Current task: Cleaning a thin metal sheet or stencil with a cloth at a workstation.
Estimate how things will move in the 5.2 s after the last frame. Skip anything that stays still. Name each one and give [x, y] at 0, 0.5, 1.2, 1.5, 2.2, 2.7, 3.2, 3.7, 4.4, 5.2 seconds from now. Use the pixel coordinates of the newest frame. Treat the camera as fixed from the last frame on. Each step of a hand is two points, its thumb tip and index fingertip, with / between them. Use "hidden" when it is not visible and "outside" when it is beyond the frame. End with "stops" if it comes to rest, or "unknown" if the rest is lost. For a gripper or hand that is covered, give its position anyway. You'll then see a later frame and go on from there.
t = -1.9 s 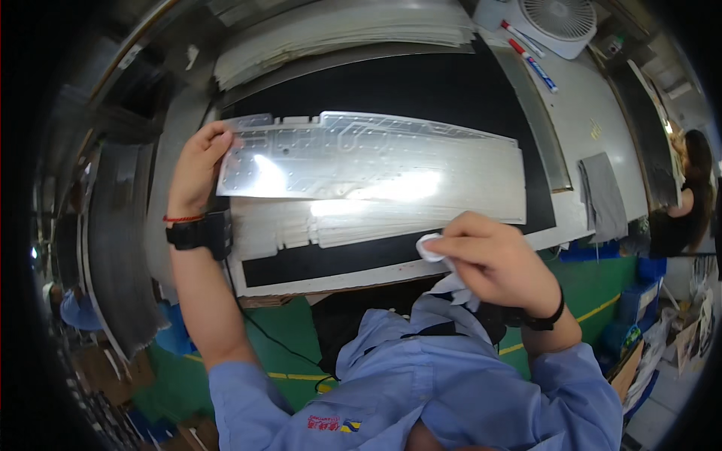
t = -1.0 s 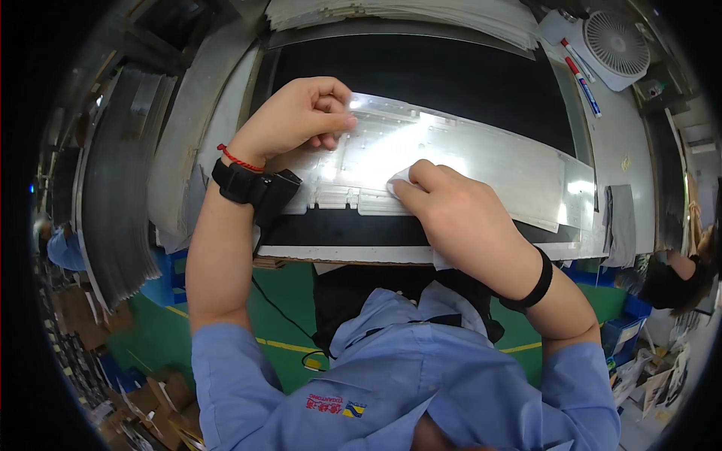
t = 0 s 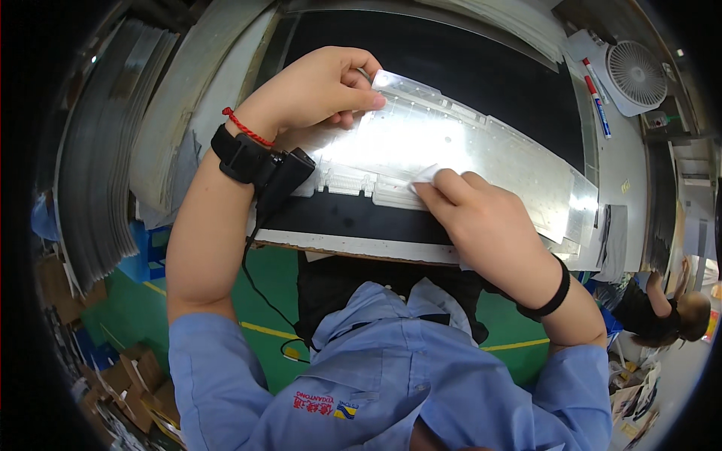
white wiping cloth: [424, 178] [434, 183] [340, 224] [358, 232] [340, 226] [339, 225] [464, 206] [391, 202] [419, 252] [394, 250]
clear printed circuit sheet: [476, 165] [477, 163] [476, 166] [469, 129] [450, 163] [432, 154] [432, 154] [433, 155] [436, 147] [456, 128]
left hand: [381, 104]/[375, 92] [383, 105]/[376, 93] [384, 98]/[377, 90] [355, 39]/[360, 33] [342, 60]/[346, 66] outside [318, 78]/[311, 42] [311, 109]/[309, 82] [325, 44]/[318, 50] [344, 53]/[351, 57]
right hand: [437, 212]/[431, 190] [456, 218]/[435, 184] [365, 255]/[352, 218] [385, 266]/[377, 241] [367, 255]/[349, 218] [366, 254]/[348, 219] [480, 192]/[470, 155] [403, 220]/[396, 198] [436, 217]/[429, 182] [408, 208]/[403, 184]

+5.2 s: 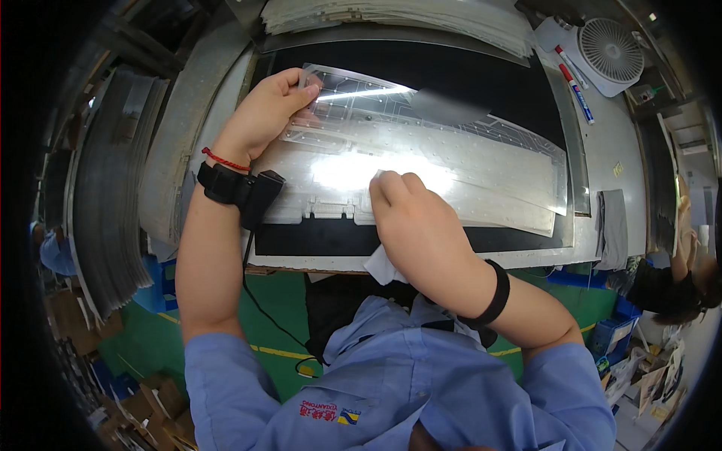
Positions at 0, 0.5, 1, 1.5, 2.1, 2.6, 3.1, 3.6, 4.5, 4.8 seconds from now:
white wiping cloth: [382, 264] [388, 290] [395, 285] [464, 264] [452, 263] [403, 207] [396, 208] [406, 213] [396, 195] [324, 315]
clear printed circuit sheet: [429, 141] [444, 115] [408, 199] [412, 206] [412, 206] [409, 194] [406, 191] [406, 191] [404, 187] [409, 203]
left hand: [318, 86]/[325, 88] [307, 71]/[316, 70] [341, 117]/[347, 94] [341, 154]/[348, 110] [342, 155]/[350, 111] [343, 154]/[348, 112] stops
right hand: [392, 223]/[384, 202] [391, 267]/[385, 250] [411, 293]/[393, 267] [480, 222]/[471, 195] [456, 223]/[447, 196] [419, 235]/[405, 212] [406, 249]/[385, 214] [415, 252]/[395, 216] [406, 228]/[396, 196] [342, 351]/[335, 335]

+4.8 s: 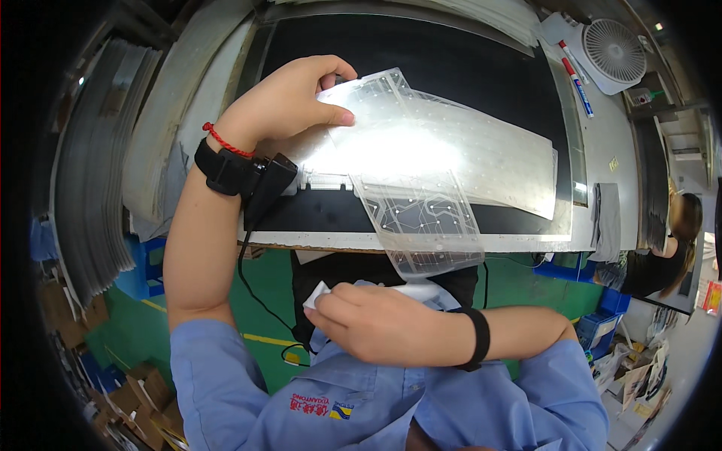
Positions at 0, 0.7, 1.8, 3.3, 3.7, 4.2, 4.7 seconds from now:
white wiping cloth: [317, 298] [349, 297] [351, 294] [362, 283] [367, 281] [363, 289] [364, 293]
clear printed circuit sheet: [408, 180] [405, 128] [393, 127] [405, 142] [400, 124] [391, 103] [319, 187]
left hand: [343, 121]/[350, 85] [272, 27]/[280, 27] [262, 31]/[282, 31] [264, 75]/[270, 71] [259, 46]/[273, 53] [235, 35]/[247, 29] [247, 54]/[252, 53]
right hand: [337, 336]/[328, 319] [371, 329]/[342, 304] [372, 323]/[348, 302] [379, 313]/[363, 291] [383, 313]/[364, 290] [383, 316]/[367, 297] [377, 305]/[360, 286]

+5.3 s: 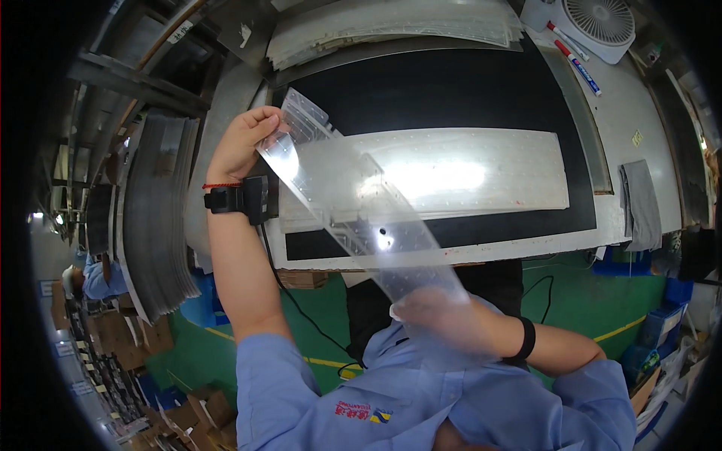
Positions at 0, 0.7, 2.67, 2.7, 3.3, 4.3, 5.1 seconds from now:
white wiping cloth: [397, 312] [396, 265] [350, 237] [354, 236] [407, 279] [444, 273] [433, 253]
clear printed circuit sheet: [372, 220] [473, 175] [489, 174] [488, 172] [446, 159] [427, 19] [427, 19]
left hand: [276, 117]/[285, 117] [355, 147]/[365, 137] [384, 154]/[388, 149] [383, 163]/[388, 158] [308, 104]/[322, 100] [350, 62]/[342, 29] [381, 40]/[382, 1]
right hand: [416, 322]/[395, 311] [427, 288]/[392, 267] [366, 273]/[352, 243] [365, 275]/[351, 246] [412, 256]/[390, 226] [453, 255]/[431, 227] [441, 263]/[423, 231]

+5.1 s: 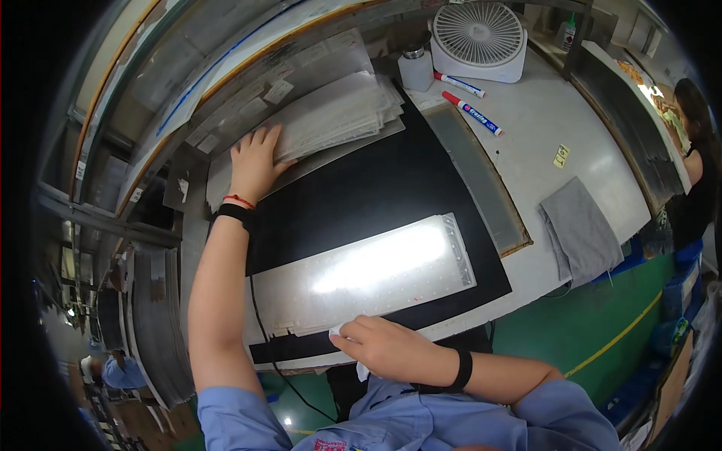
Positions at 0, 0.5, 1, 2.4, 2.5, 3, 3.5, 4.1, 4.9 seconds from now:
white wiping cloth: [350, 350] [346, 343] [338, 339] [339, 338] [339, 338] [339, 340] [339, 340] [339, 340] [345, 339]
bundle of translucent sheets: [316, 113] [298, 104] [292, 98] [295, 95] [297, 96] [297, 99] [299, 90] [311, 116] [312, 133]
left hand: [288, 162]/[278, 126] [269, 123]/[254, 108] [261, 121]/[249, 105] [250, 94]/[240, 75] [251, 99]/[245, 78] [261, 122]/[279, 97] [260, 117]/[270, 82] [272, 138]/[271, 117] [298, 189]/[291, 145]

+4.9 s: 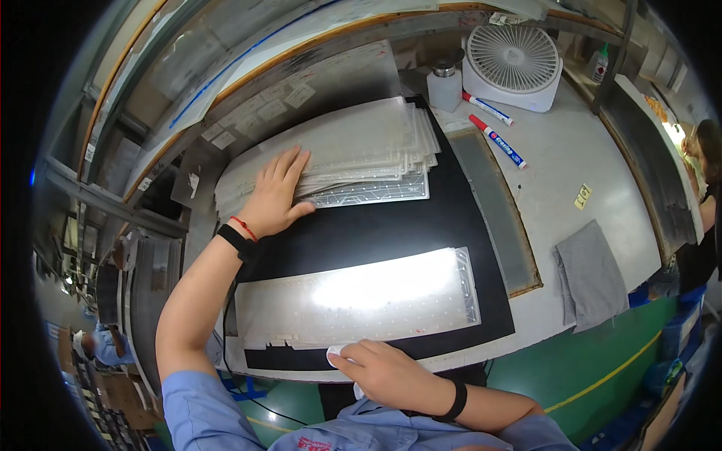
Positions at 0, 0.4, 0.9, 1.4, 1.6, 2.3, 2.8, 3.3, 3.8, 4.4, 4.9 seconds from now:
white wiping cloth: [342, 359] [341, 355] [351, 372] [364, 381] [361, 381] [356, 383] [356, 383] [349, 374] [358, 358] [392, 358] [413, 335]
clear printed circuit sheet: [359, 301] [359, 301] [359, 301] [359, 301] [359, 301] [359, 301] [359, 301] [345, 294] [340, 266] [341, 300] [343, 303]
left hand: [309, 199]/[306, 153] [321, 206]/[308, 148] [302, 208]/[297, 162] [273, 250]/[265, 213] [318, 203]/[311, 156] [335, 181]/[329, 128] [251, 301]/[247, 277] [250, 281]/[243, 277] [222, 257]/[226, 250] [227, 256]/[235, 242] [235, 260]/[241, 246]
right hand: [356, 374]/[333, 356] [358, 373]/[334, 352] [360, 367]/[337, 350] [366, 359]/[344, 344] [364, 359]/[342, 344] [362, 364]/[338, 348] [366, 362]/[341, 348] [364, 357]/[338, 345] [371, 373]/[349, 355] [413, 357]/[390, 332] [417, 318]/[402, 301]

